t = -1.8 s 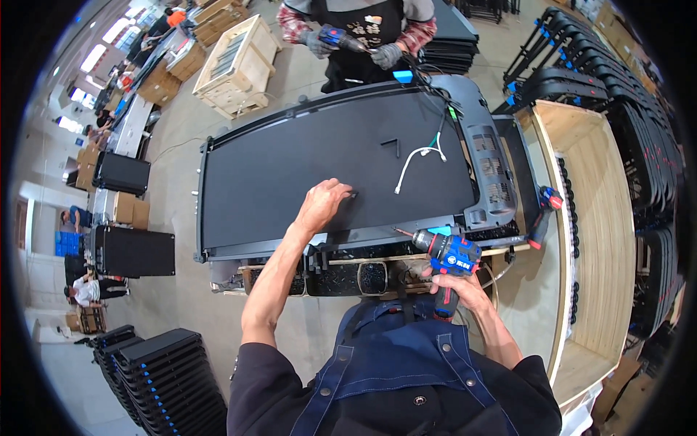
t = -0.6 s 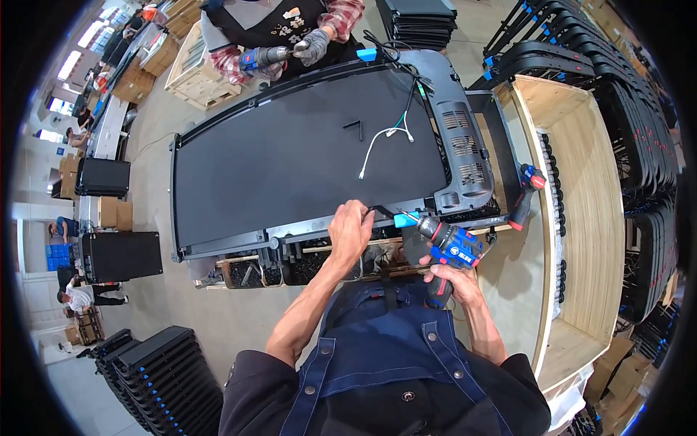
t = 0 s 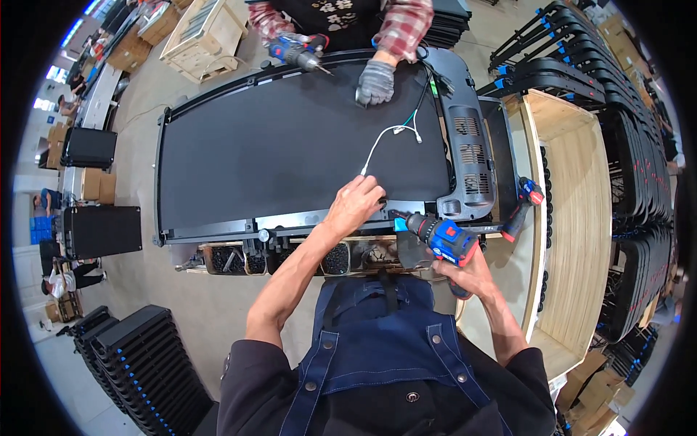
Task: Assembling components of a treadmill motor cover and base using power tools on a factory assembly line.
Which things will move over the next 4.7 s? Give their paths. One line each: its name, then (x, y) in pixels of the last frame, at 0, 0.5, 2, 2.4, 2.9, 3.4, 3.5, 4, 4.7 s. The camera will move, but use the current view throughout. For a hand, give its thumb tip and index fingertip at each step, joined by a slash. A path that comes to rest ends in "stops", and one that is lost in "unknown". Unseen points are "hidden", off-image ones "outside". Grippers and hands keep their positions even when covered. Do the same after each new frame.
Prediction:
blue and red cordless drill: (446, 240) (427, 218) (432, 261) (428, 278) (416, 262) (424, 266) (431, 259) (426, 219) (421, 243)
small black screw: hidden hidden hidden (337, 251) (362, 254) (373, 246) (379, 237) hidden hidden
left hand: (379, 204)/(379, 197) (380, 203)/(380, 196) (342, 264)/(341, 256) (338, 263)/(339, 260) (346, 248)/(356, 246) (359, 238)/(371, 242) (363, 231)/(378, 236) (391, 225)/(407, 231) (393, 231)/(410, 240)
right hand: (437, 264)/(438, 243) (439, 241)/(444, 229) (435, 280)/(434, 252) (431, 300)/(430, 278) (408, 291)/(408, 268) (412, 291)/(413, 274) (418, 287)/(418, 269) (436, 243)/(441, 229) (441, 252)/(425, 221)

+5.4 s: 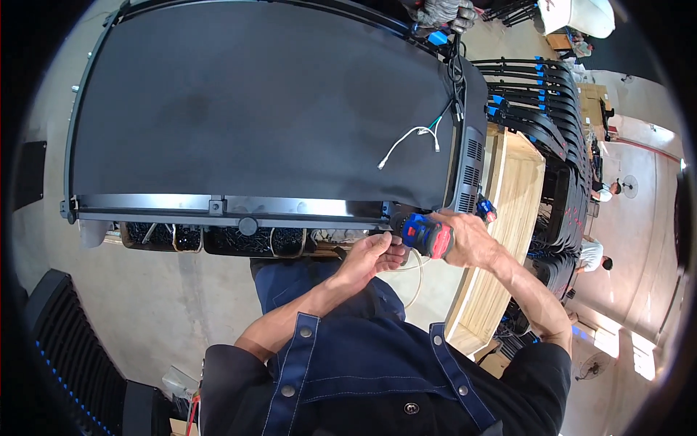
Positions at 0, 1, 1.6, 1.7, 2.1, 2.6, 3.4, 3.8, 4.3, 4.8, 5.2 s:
blue and red cordless drill: (425, 234) (356, 288) (365, 277) (367, 276) (399, 282) (443, 248) (432, 232) (428, 227) (428, 223) (421, 215) (424, 215)
left hand: (387, 234)/(399, 244) (389, 203)/(387, 203) (388, 204)/(385, 204) (388, 204)/(385, 203) (383, 175)/(386, 168) (378, 199)/(384, 195) (380, 201)/(383, 199) (383, 201)/(385, 198) (373, 207)/(385, 197) stops
right hand: (443, 250)/(430, 221) (350, 310)/(358, 301) (360, 299)/(365, 290) (363, 300)/(368, 290) (389, 302)/(393, 287) (427, 270)/(428, 258) (433, 257)/(436, 244) (428, 254)/(431, 235) (430, 248)/(435, 230) (438, 238)/(430, 210) (431, 237)/(428, 198)

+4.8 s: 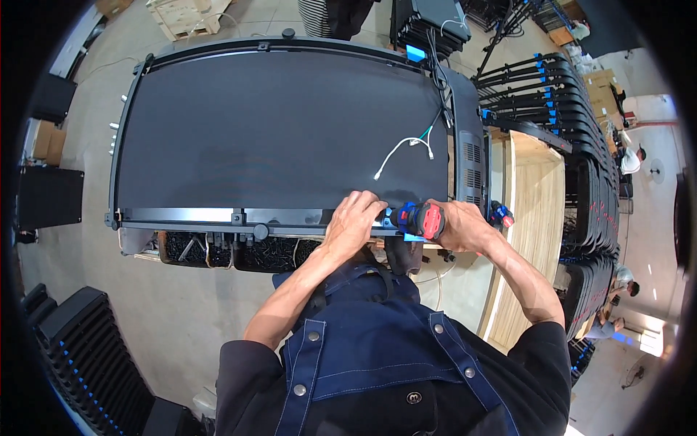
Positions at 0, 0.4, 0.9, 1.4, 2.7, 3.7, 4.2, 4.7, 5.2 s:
blue and red cordless drill: (419, 219) (422, 218) (422, 218) (444, 226) (427, 231) (429, 224) (424, 218) (423, 219) (415, 229)
left hand: (377, 215)/(383, 205) (377, 214)/(383, 205) (375, 217)/(379, 211) (374, 220)/(383, 212) (359, 219)/(370, 207) (344, 189)/(346, 179) (375, 229)/(378, 220) (378, 239)/(382, 220) (378, 238)/(379, 223)
right hand: (439, 239)/(428, 213) (431, 238)/(424, 202) (431, 241)/(428, 203) (448, 255)/(449, 232) (431, 255)/(431, 226) (438, 247)/(435, 221) (435, 243)/(430, 217) (434, 243)/(433, 217) (441, 239)/(417, 212)

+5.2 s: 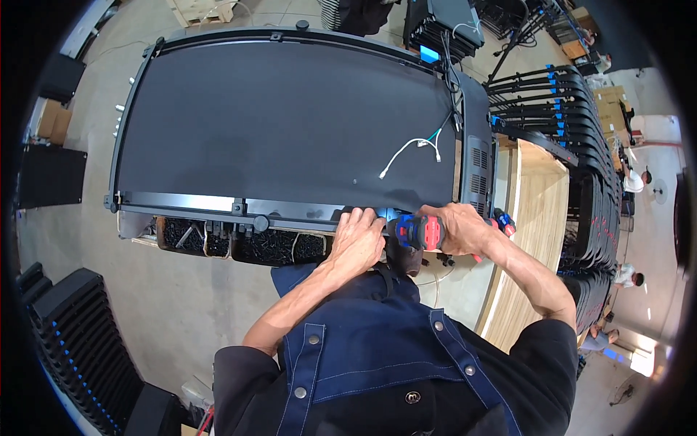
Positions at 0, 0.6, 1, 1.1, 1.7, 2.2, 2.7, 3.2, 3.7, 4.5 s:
blue and red cordless drill: (418, 231) (430, 229) (422, 242) (420, 233) (420, 242) (425, 233) (431, 233) (447, 236) (440, 238) (439, 242)
small black L-shaped bracket: hidden hidden hidden hidden hidden hidden hidden hidden (395, 218) (382, 210)
left hand: (380, 237)/(382, 222) (382, 238)/(384, 223) (383, 238)/(385, 223) (382, 237)/(384, 222) (383, 239)/(386, 223) (379, 228)/(383, 219) (380, 224)/(385, 217) (386, 221)/(388, 212) (378, 223)/(384, 214) (372, 204)/(371, 203)
right hand: (443, 243)/(422, 214) (445, 244)/(430, 213) (447, 242)/(428, 216) (452, 240)/(431, 215) (454, 241)/(430, 217) (457, 242)/(433, 217) (460, 245)/(437, 217) (454, 254)/(448, 225) (438, 260)/(443, 231) (434, 264)/(438, 240)

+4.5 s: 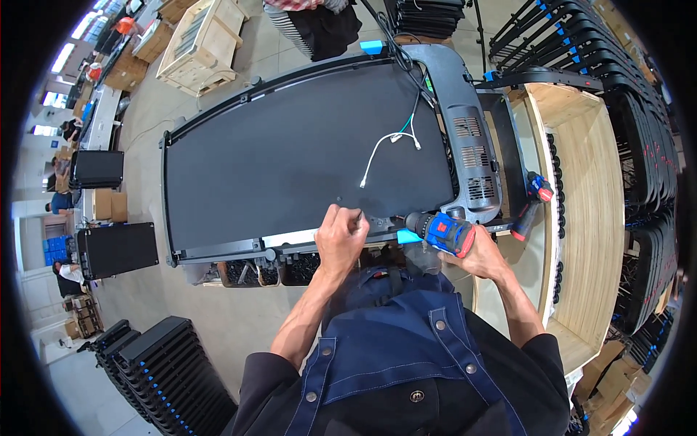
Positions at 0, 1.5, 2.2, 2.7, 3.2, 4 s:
blue and red cordless drill: (446, 233) (451, 236) (448, 246) (450, 245) (471, 232) (465, 235)
small black L-shaped bracket: (358, 221) (356, 191) (356, 191) (356, 191) (384, 224) (388, 218)
small black screw: hidden (383, 216) (386, 224) (386, 212) (410, 193) (398, 206)
left hand: (359, 216)/(356, 216) (377, 209)/(377, 206) (375, 221)/(381, 224) (362, 208)/(358, 201) (374, 217)/(370, 216) (381, 218)/(379, 217)
right hand: (443, 259)/(447, 232) (438, 264)/(436, 243) (433, 271)/(437, 254) (430, 267)/(434, 252) (450, 254)/(452, 235) (448, 260)/(451, 241)

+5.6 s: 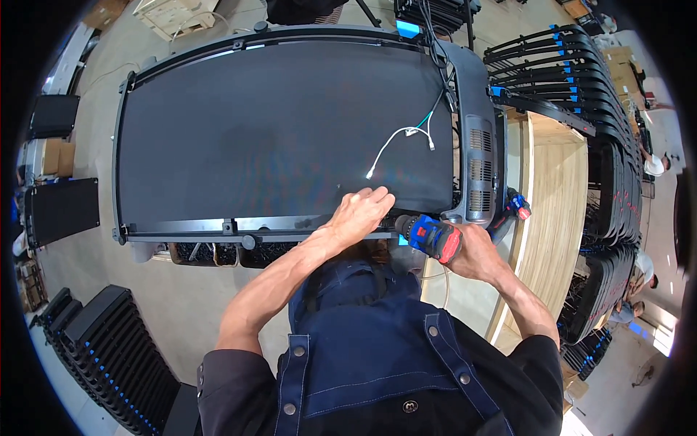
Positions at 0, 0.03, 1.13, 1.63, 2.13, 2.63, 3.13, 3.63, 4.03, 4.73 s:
blue and red cordless drill: (432, 237) (432, 237) (414, 251) (412, 251) (415, 241) (421, 234) (423, 233) (421, 234) (419, 239) (418, 244)
right hand: (442, 254)/(437, 233) (442, 254)/(437, 233) (434, 256)/(432, 236) (437, 254)/(428, 231) (440, 247)/(425, 210) (444, 245)/(431, 215) (451, 246)/(435, 214) (454, 246)/(439, 221) (449, 243)/(441, 226) (443, 250)/(434, 229)

